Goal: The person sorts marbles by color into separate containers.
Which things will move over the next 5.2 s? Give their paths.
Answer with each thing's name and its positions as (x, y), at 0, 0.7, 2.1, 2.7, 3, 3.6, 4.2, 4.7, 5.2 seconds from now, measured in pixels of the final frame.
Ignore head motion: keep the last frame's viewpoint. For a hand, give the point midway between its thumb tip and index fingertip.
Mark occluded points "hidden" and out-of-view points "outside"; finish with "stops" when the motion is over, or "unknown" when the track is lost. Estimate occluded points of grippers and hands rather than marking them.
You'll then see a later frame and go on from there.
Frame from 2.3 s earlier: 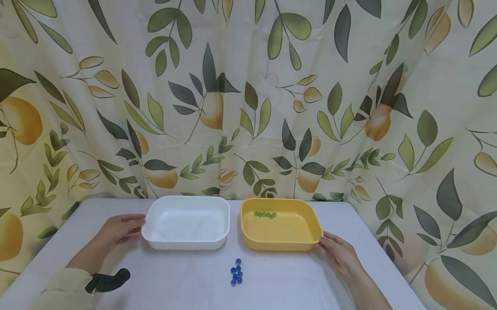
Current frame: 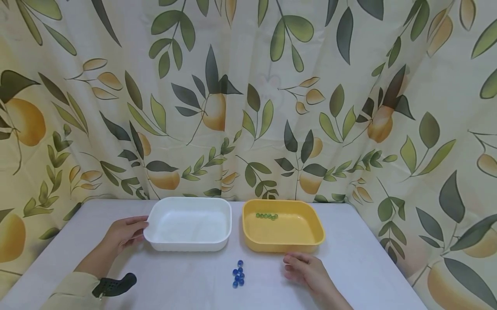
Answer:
blue glass marble: (241, 282) (241, 282) (241, 282) (241, 281) (241, 281) (242, 280) (243, 278) (240, 271) (231, 262)
right hand: (294, 256) (272, 265) (251, 279) (250, 280) (250, 280) (250, 280) (252, 279) (250, 272) (240, 260)

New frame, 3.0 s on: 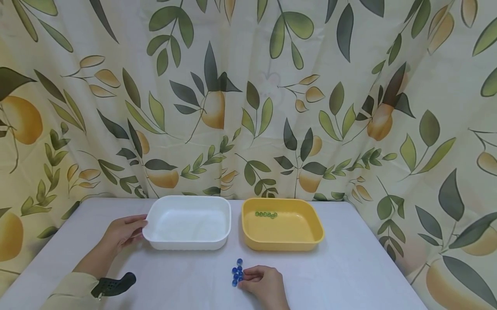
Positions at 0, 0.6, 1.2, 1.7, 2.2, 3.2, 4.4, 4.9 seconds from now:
blue glass marble: (241, 279) (241, 278) (243, 277) (240, 269) (231, 261) (207, 227) (160, 237) (160, 237)
right hand: (249, 279) (249, 279) (252, 277) (249, 270) (239, 259) (217, 225) (215, 213) (221, 216)

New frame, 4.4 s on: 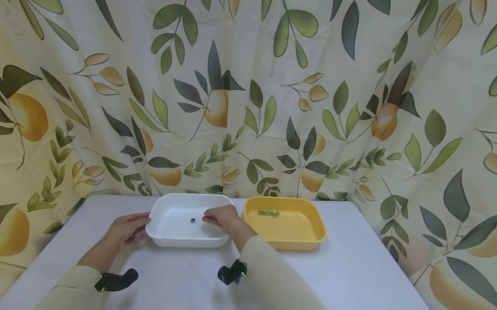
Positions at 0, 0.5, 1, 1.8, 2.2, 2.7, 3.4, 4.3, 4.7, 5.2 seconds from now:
blue glass marble: (243, 272) (243, 272) (243, 272) (243, 272) (243, 272) (242, 273) (243, 271) (245, 269) (241, 265) (239, 261)
right hand: (217, 211) (223, 214) (238, 221) (255, 255) (256, 266) (252, 270) (251, 271) (254, 269) (251, 265) (248, 260)

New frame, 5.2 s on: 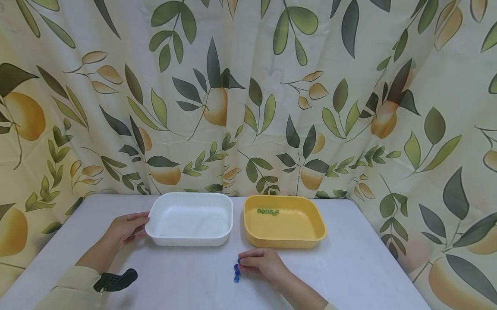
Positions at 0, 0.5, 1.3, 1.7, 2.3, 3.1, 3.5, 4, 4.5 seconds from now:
blue glass marble: (239, 260) (232, 256) (220, 239) (216, 228) (210, 218) (192, 218) stops
right hand: (248, 258) (242, 253) (229, 236) (225, 225) (222, 216) (223, 209) (227, 213) (238, 220) (245, 227)

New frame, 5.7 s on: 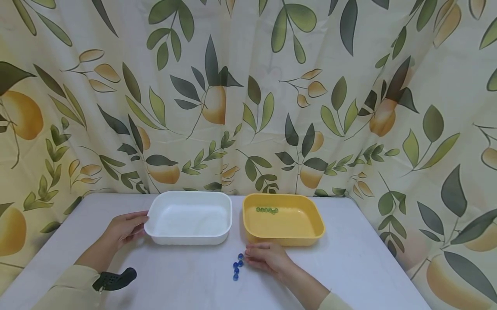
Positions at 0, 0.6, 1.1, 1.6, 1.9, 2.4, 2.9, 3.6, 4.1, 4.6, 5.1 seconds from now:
light blue glass marble: (241, 256) (241, 256) (240, 256) (240, 256) (240, 256) (240, 254) (240, 251) (234, 246) (225, 236) (216, 226) (213, 218)
right hand: (256, 249) (252, 251) (248, 254) (248, 254) (248, 254) (249, 253) (249, 250) (243, 245) (234, 234) (227, 224) (224, 218)

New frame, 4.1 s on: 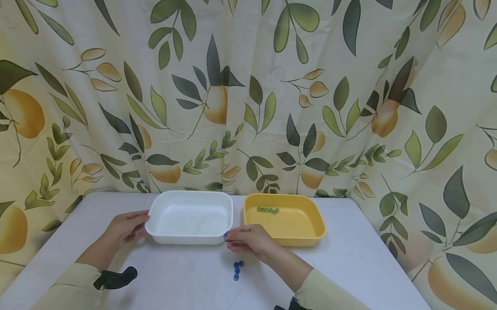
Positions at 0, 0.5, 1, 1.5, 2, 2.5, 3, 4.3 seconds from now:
light blue glass marble: (226, 236) (218, 226) (215, 219) (204, 210) (204, 210) (204, 210) (204, 210) hidden
right hand: (234, 234) (227, 224) (225, 218) (224, 211) (225, 211) (226, 211) (226, 210) (252, 242)

